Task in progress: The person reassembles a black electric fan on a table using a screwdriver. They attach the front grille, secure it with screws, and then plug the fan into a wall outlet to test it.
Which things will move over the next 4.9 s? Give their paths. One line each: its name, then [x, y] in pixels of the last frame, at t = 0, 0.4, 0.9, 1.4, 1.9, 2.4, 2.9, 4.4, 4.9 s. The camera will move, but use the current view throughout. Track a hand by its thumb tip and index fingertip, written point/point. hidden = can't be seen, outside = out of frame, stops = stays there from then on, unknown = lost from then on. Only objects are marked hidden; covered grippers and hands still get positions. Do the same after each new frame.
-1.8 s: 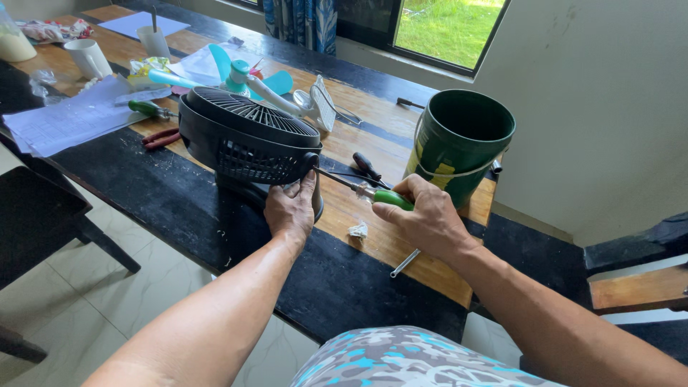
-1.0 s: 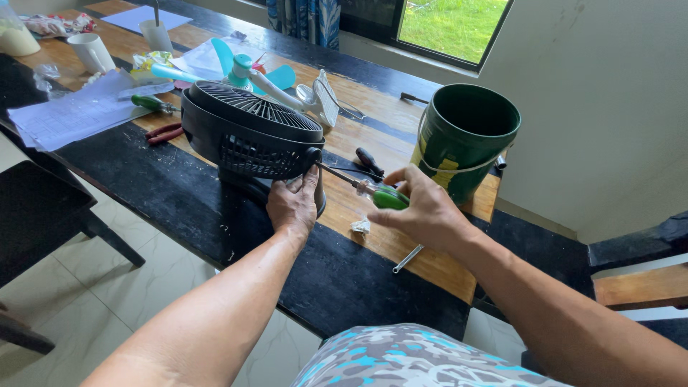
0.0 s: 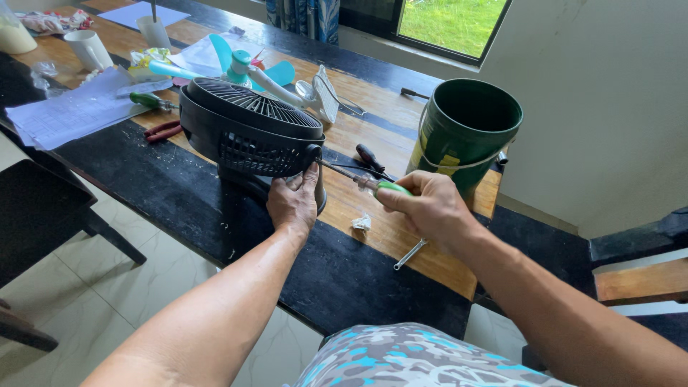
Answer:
right hand: [382, 193]/[387, 194] [381, 209]/[396, 186] [380, 211]/[401, 181] [387, 184]/[390, 192] [381, 207]/[397, 184] [381, 210]/[399, 183] [381, 212]/[401, 184] [383, 207]/[396, 185] [374, 212]/[394, 185]

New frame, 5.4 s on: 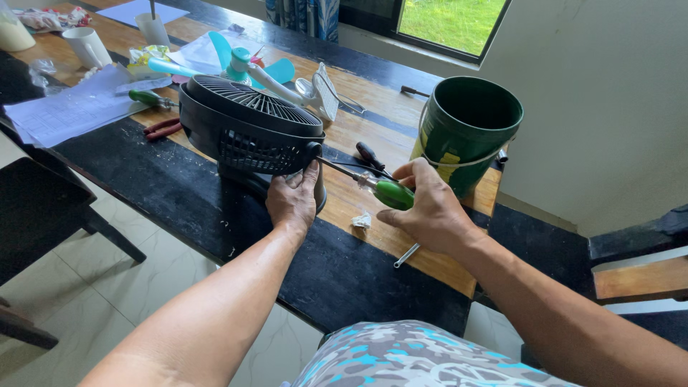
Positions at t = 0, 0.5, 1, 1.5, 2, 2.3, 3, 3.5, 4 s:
right hand: [372, 212]/[392, 173] [382, 182]/[387, 200] [378, 201]/[394, 187] [382, 200]/[401, 178] [377, 208]/[397, 186] [377, 201]/[394, 186] [382, 193]/[395, 188] [377, 205]/[398, 184] [372, 208]/[394, 170]

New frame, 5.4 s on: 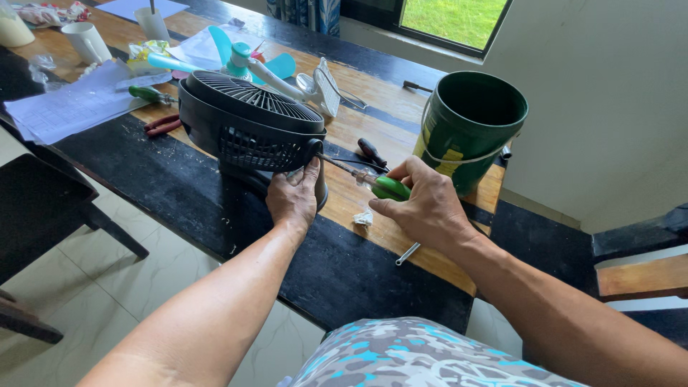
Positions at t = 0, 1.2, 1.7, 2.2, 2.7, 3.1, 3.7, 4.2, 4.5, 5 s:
black electric fan: [254, 131] [255, 133] [255, 128] [258, 127] [246, 127] [247, 127] [252, 117] stops
green-handled screwdriver: [374, 183] [397, 208] [409, 214] stops
left hand: [319, 158]/[304, 166] [319, 159]/[313, 167] [294, 189]/[277, 168] [274, 211]/[285, 180] [258, 210]/[273, 178] [253, 214]/[268, 180] [249, 221]/[261, 178] [250, 223]/[261, 183] stops
right hand: [371, 205]/[390, 181] [400, 221]/[409, 205] [352, 193]/[373, 154] [261, 164]/[269, 88] [255, 154]/[259, 78] [256, 157]/[278, 84] [264, 139]/[297, 81] [264, 138]/[303, 85] [263, 139]/[303, 82] [264, 137]/[311, 76]

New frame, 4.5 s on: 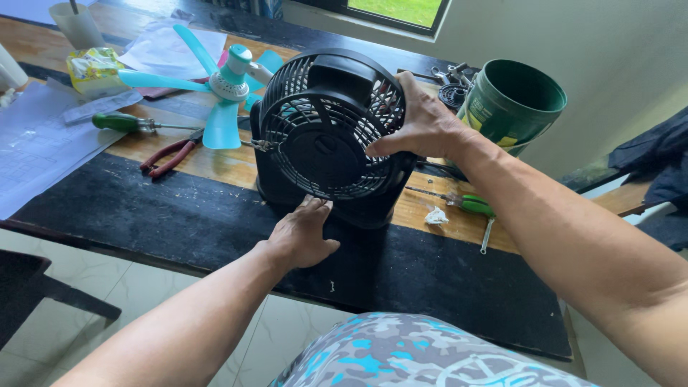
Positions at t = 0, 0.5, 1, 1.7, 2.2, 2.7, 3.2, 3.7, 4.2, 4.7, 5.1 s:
black electric fan: [333, 133] [330, 132] [335, 130] [332, 151] [300, 163] [288, 165] [287, 160] [313, 164] [313, 158] stops
black power cord with plug: [432, 167] [432, 167] [432, 167] [432, 167] [432, 167] [432, 167] [432, 167] [432, 167] [432, 167] [499, 198] [543, 190]
left hand: [334, 244]/[326, 200] [333, 245]/[326, 199] [332, 185]/[294, 189] [281, 131]/[312, 146] [341, 121]/[281, 124] [339, 150]/[233, 97] [341, 152]/[252, 100] [365, 161]/[272, 105] [455, 153]/[451, 111] [542, 212]/[533, 195] [595, 249]/[579, 230]
right hand: [372, 154]/[388, 85] [371, 151]/[392, 76] [374, 156]/[404, 95] [377, 192]/[404, 143] [361, 237]/[371, 152] [339, 245]/[352, 180] [336, 246]/[342, 191] [364, 235]/[355, 199] [533, 176]/[534, 169] [543, 228]/[542, 226] [601, 223]/[597, 223]

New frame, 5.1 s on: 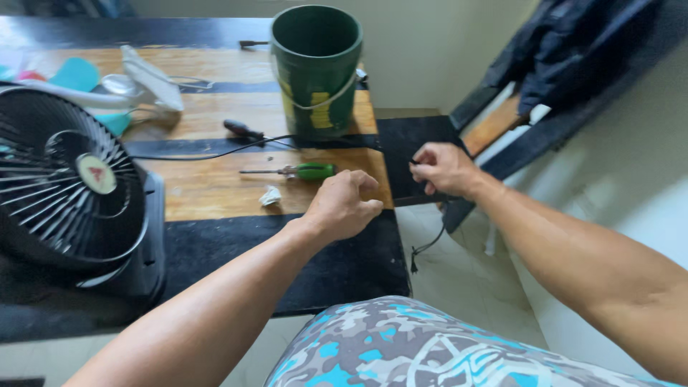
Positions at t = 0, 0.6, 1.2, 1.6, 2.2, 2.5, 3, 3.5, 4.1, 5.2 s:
black power cord with plug: [360, 147] [333, 157] [327, 181] [337, 237] [325, 251] [326, 281] [320, 331] [297, 376] [308, 367] [328, 378]
left hand: [378, 205]/[371, 186] [341, 140]/[338, 148] [289, 149]/[316, 154] [214, 202]/[223, 201] [183, 214]/[193, 234] [188, 218]/[197, 243] [225, 221]/[214, 227] [288, 107]/[299, 120] [304, 111]/[315, 112] [308, 127]/[321, 134]
right hand: [413, 168]/[415, 167] [394, 141]/[398, 130] [412, 167]/[402, 163] [465, 157]/[455, 156] [526, 100]/[512, 99] [547, 79]/[516, 84] [469, 88]/[432, 70] [320, 114]/[305, 93] [328, 129]/[325, 111] [336, 123]/[334, 130]

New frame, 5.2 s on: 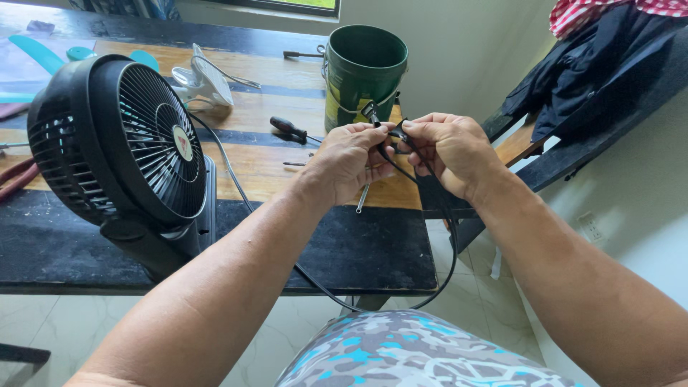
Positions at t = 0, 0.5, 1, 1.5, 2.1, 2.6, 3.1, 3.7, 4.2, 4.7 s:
black power cord with plug: [430, 298] [419, 295] [415, 293] [414, 285] [413, 285] [413, 291] [416, 286] [421, 297] [427, 300] [428, 295]
left hand: [385, 125]/[395, 132] [384, 125]/[388, 129] [381, 125]/[388, 126] [377, 124]/[386, 123] [379, 119]/[385, 120] [384, 123]/[387, 126] [384, 114]/[387, 119] [393, 128]/[395, 132] [410, 142]/[408, 134] [402, 136]/[397, 136]
right hand: [411, 123]/[408, 129] [409, 129]/[401, 133] [401, 140]/[397, 137] [400, 125]/[401, 121] [407, 119]/[408, 117] [395, 128]/[398, 125] [398, 142]/[400, 135] [409, 127]/[404, 132] [418, 133]/[408, 129] [420, 152]/[409, 134]

